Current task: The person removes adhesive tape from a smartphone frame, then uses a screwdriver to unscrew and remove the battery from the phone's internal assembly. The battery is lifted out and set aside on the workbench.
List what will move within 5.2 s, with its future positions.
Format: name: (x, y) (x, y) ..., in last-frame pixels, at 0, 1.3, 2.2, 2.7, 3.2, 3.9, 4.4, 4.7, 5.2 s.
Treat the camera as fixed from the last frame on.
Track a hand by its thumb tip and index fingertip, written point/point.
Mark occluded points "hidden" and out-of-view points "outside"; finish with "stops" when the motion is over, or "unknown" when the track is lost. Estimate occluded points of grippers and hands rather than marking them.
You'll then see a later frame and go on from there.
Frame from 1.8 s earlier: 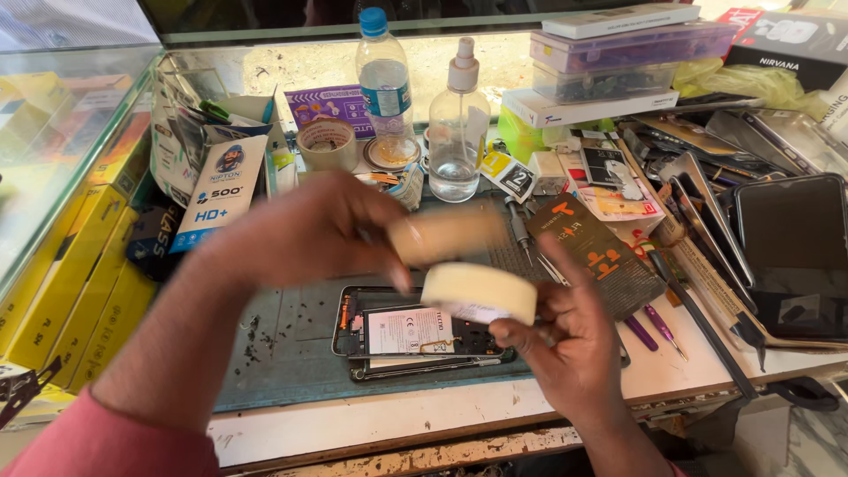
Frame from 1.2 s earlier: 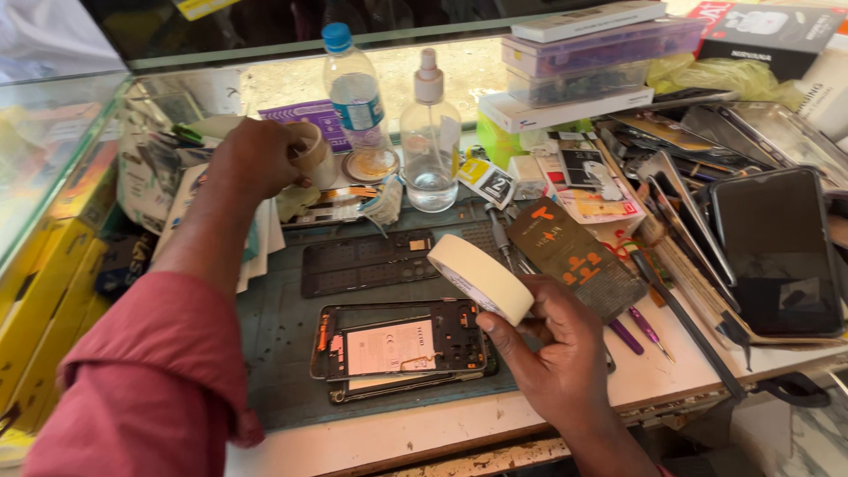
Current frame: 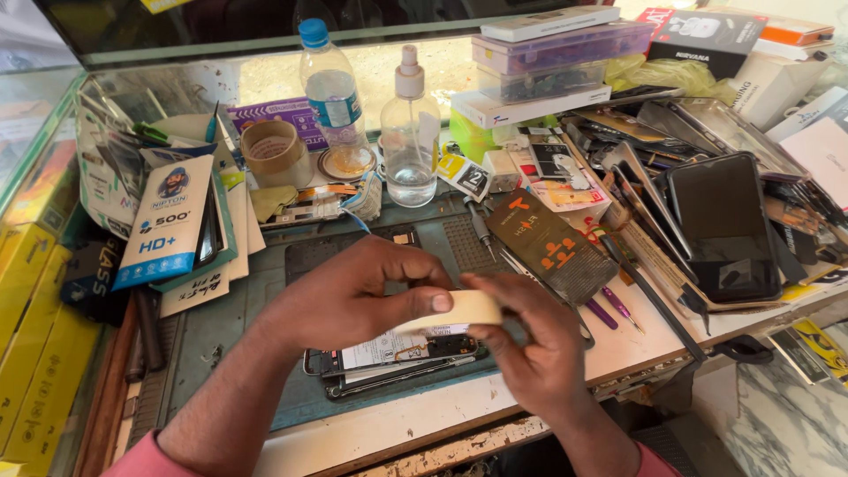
cream masking tape roll: (448, 310) (452, 270) (456, 270) (457, 271) (445, 281) (447, 266) (452, 273) (452, 274) (447, 297)
left hand: (447, 306)/(443, 311) (465, 336)/(468, 309) (467, 329)/(468, 307) (463, 331)/(467, 311) (452, 321)/(460, 295) (456, 304)/(456, 290) (461, 308)/(454, 304) (465, 315)/(459, 300) (463, 325)/(451, 326)
right hand: (473, 327)/(478, 280) (496, 312)/(509, 311) (499, 302)/(510, 287) (497, 301)/(504, 289) (490, 312)/(490, 314) (477, 317)/(481, 312) (485, 322)/(501, 305) (484, 313)/(493, 296) (475, 334)/(488, 325)

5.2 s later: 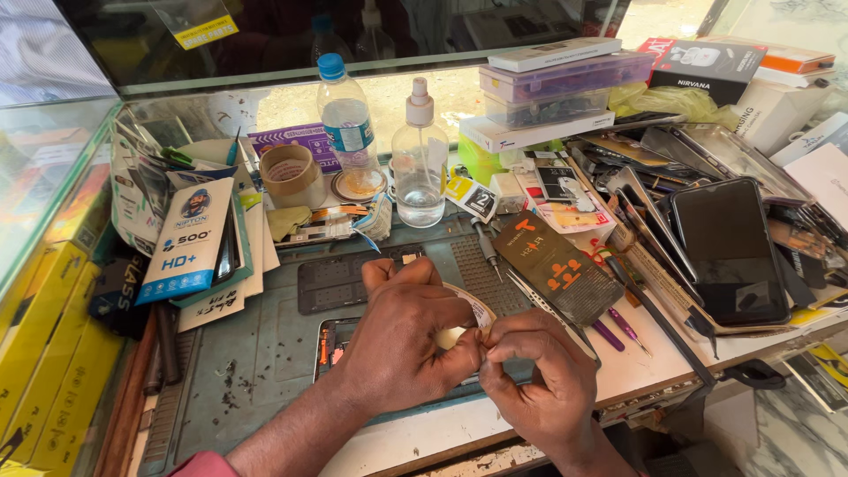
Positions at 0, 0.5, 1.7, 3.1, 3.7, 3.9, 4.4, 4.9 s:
cream masking tape roll: (454, 318) (455, 317) (292, 156) (285, 164) stops
smartphone frame with silver rim: (398, 347) (398, 347) (398, 347) (405, 358) (395, 362) (400, 359) (402, 366) (404, 371)
small piece of masking tape: (479, 334) (478, 341) (490, 308) (487, 263) (481, 263) (483, 264) (486, 265) (476, 255)
left hand: (471, 345)/(459, 347) (463, 322)/(455, 323) (310, 174)/(301, 151) (384, 326)/(412, 305) (386, 327)/(400, 311) (394, 386)/(410, 369) (397, 394)/(405, 386) (402, 366)/(413, 351)
right hand: (483, 355)/(495, 346) (493, 359)/(521, 351) (508, 331)/(527, 316) (482, 321)/(482, 300) (477, 324)/(473, 305) (481, 322)/(481, 305) (483, 323)/(485, 305) (454, 365)/(456, 331)

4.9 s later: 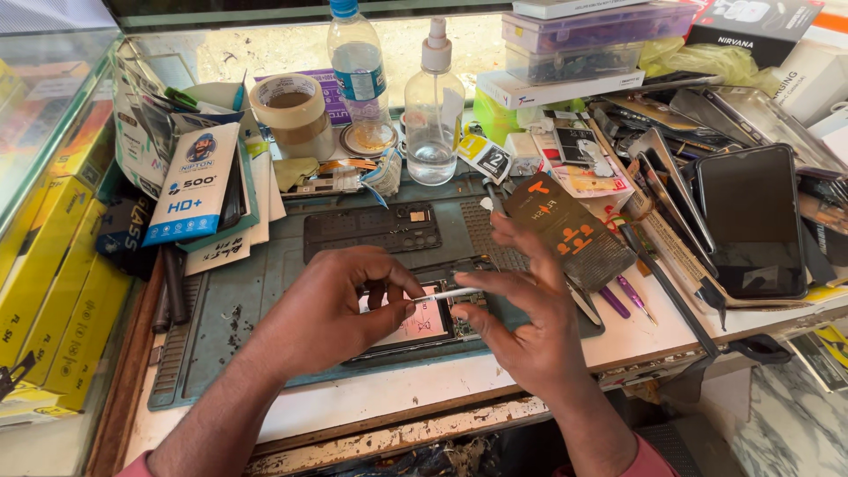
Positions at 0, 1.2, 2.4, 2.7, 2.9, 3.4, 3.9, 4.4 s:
smartphone frame with silver rim: (404, 299) (401, 306) (412, 292) (425, 245) (414, 240) (445, 255) (476, 258) (481, 265)
small piece of masking tape: (486, 203) (479, 206) (568, 206) (537, 250) (517, 265) (482, 284) (483, 290) (491, 294)
left hand: (404, 312)/(415, 298) (416, 306)/(420, 306) (407, 297)/(420, 289) (396, 250)/(408, 242) (391, 239)/(400, 227) (426, 276)/(435, 263) (458, 298)/(464, 288) (470, 299)/(477, 292)
right hand: (456, 314)/(460, 280) (459, 307)/(456, 290) (530, 276)/(552, 246) (541, 270)/(562, 245) (523, 282)/(552, 247) (502, 290)/(521, 251) (482, 306)/(528, 256) (493, 308)/(535, 264)

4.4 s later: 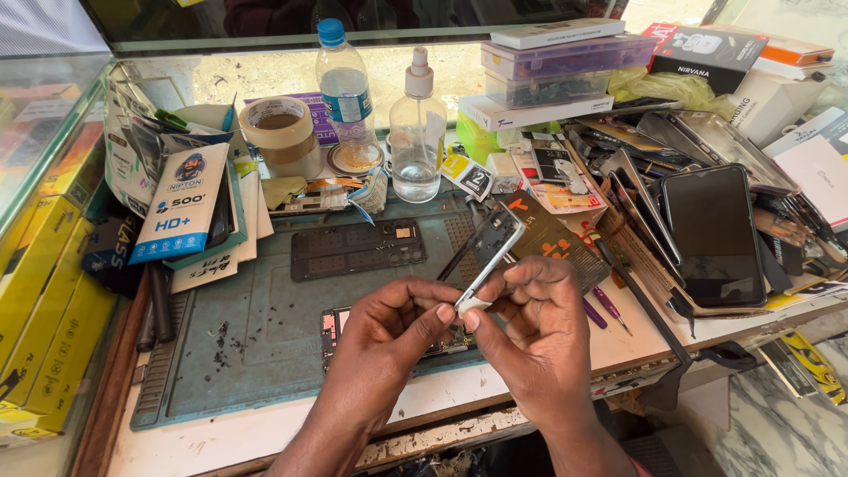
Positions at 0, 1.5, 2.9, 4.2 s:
smartphone frame with silver rim: (461, 278) (466, 275) (472, 265) (464, 271)
small piece of masking tape: (472, 306) (487, 309) (483, 299) (487, 297)
right hand: (474, 319)/(512, 277) (485, 320)/(524, 269) (480, 316)/(518, 269) (496, 304)/(513, 264)

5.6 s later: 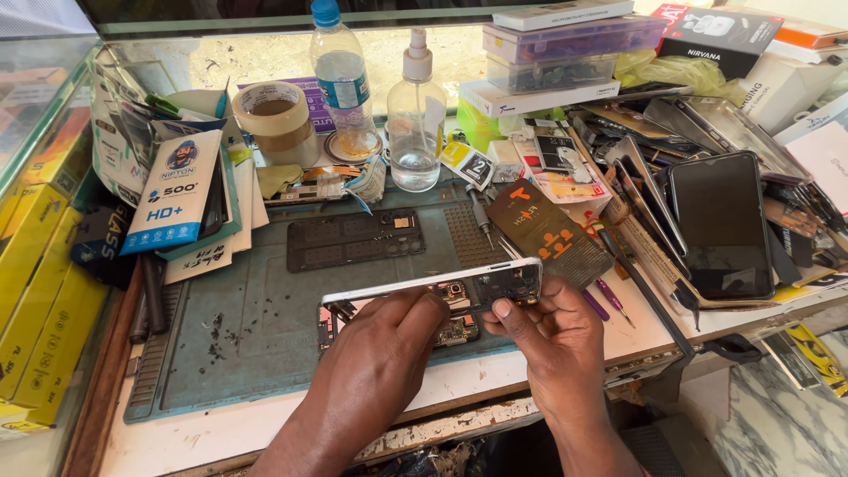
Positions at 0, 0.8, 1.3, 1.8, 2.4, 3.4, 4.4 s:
smartphone frame with silver rim: (432, 302) (424, 324) (388, 384) (398, 397) (400, 393) (399, 404) (417, 371)
small piece of masking tape: hidden (442, 309) (440, 338) (460, 375) (458, 380) (452, 386) (441, 349)
left hand: (431, 334)/(439, 313) (432, 322)/(448, 319) (428, 347)/(431, 342) (443, 374)/(452, 365) (444, 374)/(446, 378) (440, 378)/(445, 371) (424, 349)/(423, 360)
right hand: (503, 307)/(508, 285) (494, 338)/(505, 320) (475, 387)/(495, 367) (479, 354)/(467, 344) (468, 376)/(464, 363) (452, 371)/(453, 366) (470, 400)/(467, 350)

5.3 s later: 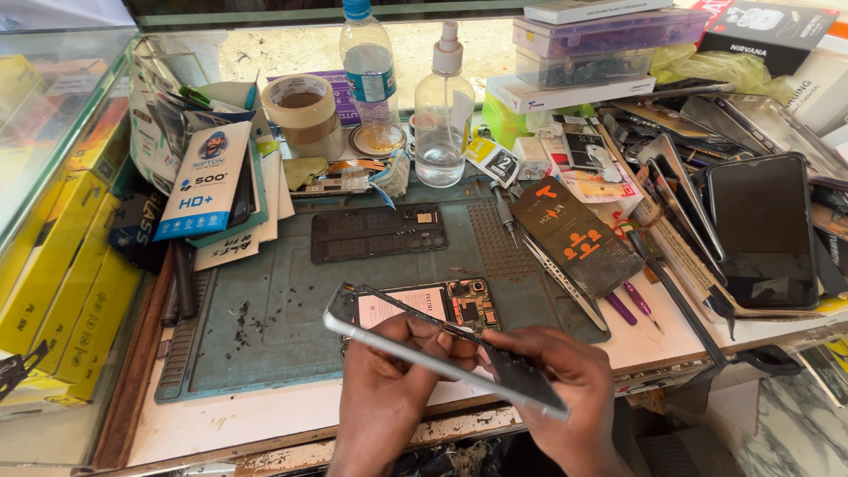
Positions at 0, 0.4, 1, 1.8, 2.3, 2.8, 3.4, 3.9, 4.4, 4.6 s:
smartphone frame with silver rim: (445, 351) (420, 371) (425, 366) (423, 368) (407, 364) (406, 358) (410, 332) (392, 237) (386, 240) (382, 238)
small piece of masking tape: (459, 339) (455, 336) (456, 331) (457, 332) (448, 330) (447, 314) (445, 295) (403, 212) (396, 212) (393, 213)
left hand: (444, 336)/(453, 344) (439, 337)/(444, 345) (443, 339)/(448, 346) (443, 338)/(448, 345) (437, 336)/(444, 345) (433, 332)/(440, 340) (430, 337)/(427, 295) (475, 385)/(473, 366) (477, 390)/(476, 370) (478, 395)/(475, 374)
right hand: (493, 371)/(494, 333) (475, 389)/(488, 339) (476, 387)/(490, 337) (477, 385)/(489, 339) (471, 393)/(486, 332) (489, 453)/(491, 316) (488, 408)/(497, 280) (452, 265)/(430, 193) (439, 259)/(418, 200) (437, 266)/(418, 198)

